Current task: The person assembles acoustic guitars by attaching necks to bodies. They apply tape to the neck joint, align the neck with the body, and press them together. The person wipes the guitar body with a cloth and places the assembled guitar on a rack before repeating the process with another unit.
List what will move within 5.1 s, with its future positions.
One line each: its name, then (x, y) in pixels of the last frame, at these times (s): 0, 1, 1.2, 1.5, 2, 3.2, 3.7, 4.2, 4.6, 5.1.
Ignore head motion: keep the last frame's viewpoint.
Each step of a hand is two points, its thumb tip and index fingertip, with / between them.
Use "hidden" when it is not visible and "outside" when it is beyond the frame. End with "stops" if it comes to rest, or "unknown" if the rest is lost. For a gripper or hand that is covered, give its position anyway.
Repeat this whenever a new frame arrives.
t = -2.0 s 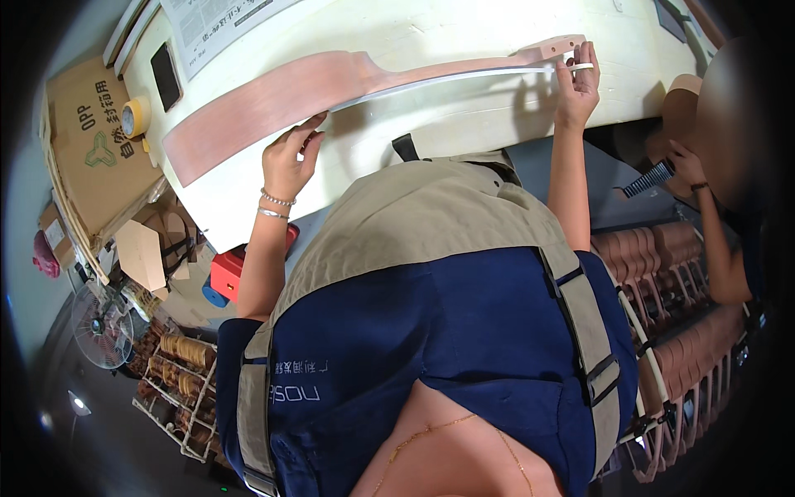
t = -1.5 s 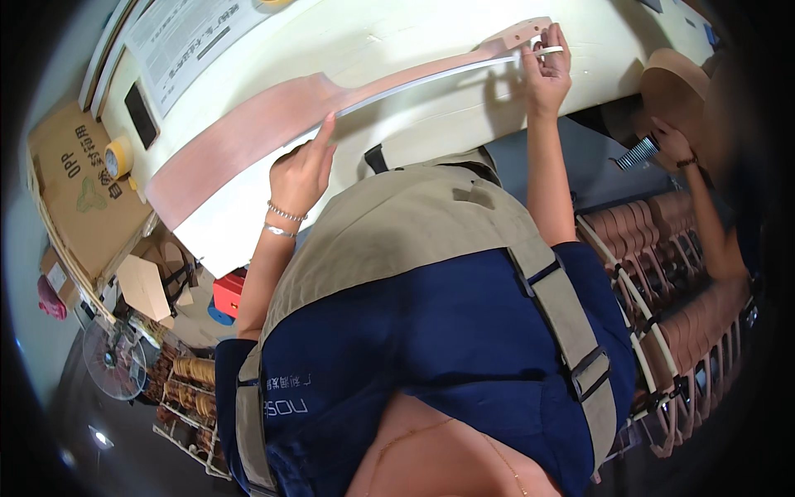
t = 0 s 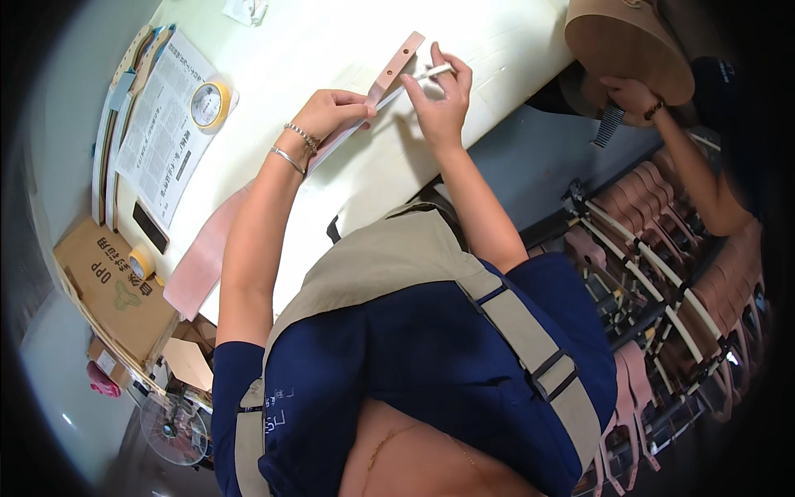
small wooden guitar with yellow-taped fretboard: (236, 209) (256, 219) (261, 215) (264, 216) (268, 210) (267, 209) (274, 205) (267, 211) (262, 215) (259, 209)
small roll of thin white tape: (439, 71) (470, 83) stops
left hand: (372, 107)/(374, 104) (347, 176)/(327, 149) (349, 173)/(335, 155) (282, 220)/(266, 203) (248, 252)/(221, 230) (250, 246)/(233, 228) (265, 235)/(250, 216) (290, 211)/(279, 193) (331, 180)/(322, 165) (218, 241)/(207, 242)
right hand: (405, 83)/(429, 52) (359, 161)/(335, 135) (366, 155)/(339, 135) (372, 151)/(340, 134) (377, 146)/(345, 131) (374, 146)/(344, 132) (375, 145)/(344, 133) (370, 146)/(342, 134) (367, 147)/(342, 134) (347, 197)/(342, 161)

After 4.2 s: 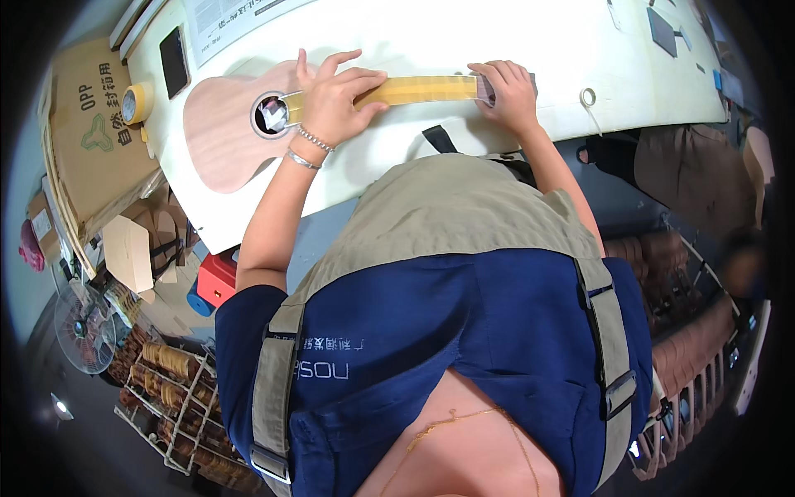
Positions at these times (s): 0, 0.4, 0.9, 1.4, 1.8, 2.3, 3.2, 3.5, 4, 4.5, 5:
small wooden guitar with yellow-taped fretboard: (323, 102) (316, 104) (312, 97) (402, 114) (568, 303) (590, 295) (560, 297) (558, 298) (558, 298) hidden hidden
small wooden guitar with yellow-taped fretboard: hidden hidden hidden hidden hidden (559, 282) (559, 282) (559, 282) (559, 284) (553, 287) (611, 330)
left hand: (384, 104)/(386, 80) (447, 98)/(448, 80) (270, 96)/(256, 91) (251, 144)/(240, 116) (495, 213)/(524, 189) (436, 164)/(442, 147) (471, 208)/(472, 190) (467, 200)/(468, 189) (479, 212)/(478, 199) (532, 218)/(533, 204) (540, 179)/(540, 151)
right hand: (483, 93)/(473, 67) (478, 92)/(471, 68) (460, 121)/(469, 88) (597, 204)/(573, 170) (596, 443)/(609, 430) (606, 302)/(610, 304) (568, 327)/(566, 330) (562, 329)/(559, 331) (570, 311)/(567, 313) (568, 275)/(565, 281) (620, 376)/(623, 361)

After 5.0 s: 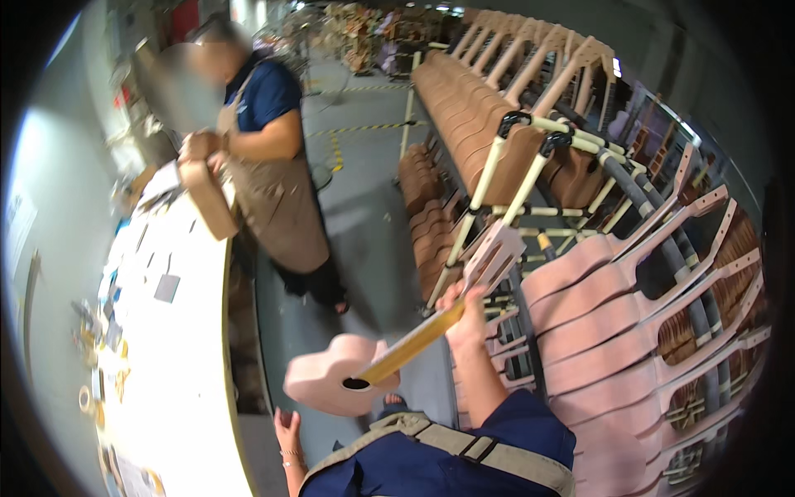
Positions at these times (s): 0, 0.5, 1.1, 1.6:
small wooden guitar with yellow-taped fretboard: (379, 369) (238, 495) outside outside
wide yellow tape roll: (152, 482) (152, 482) (152, 482) (147, 441)
left hand: (295, 414)/(280, 406) outside outside (167, 484)/(166, 486)
right hand: (478, 290)/(459, 291) (253, 386)/(247, 407) (170, 488)/(167, 486) (164, 449)/(159, 445)

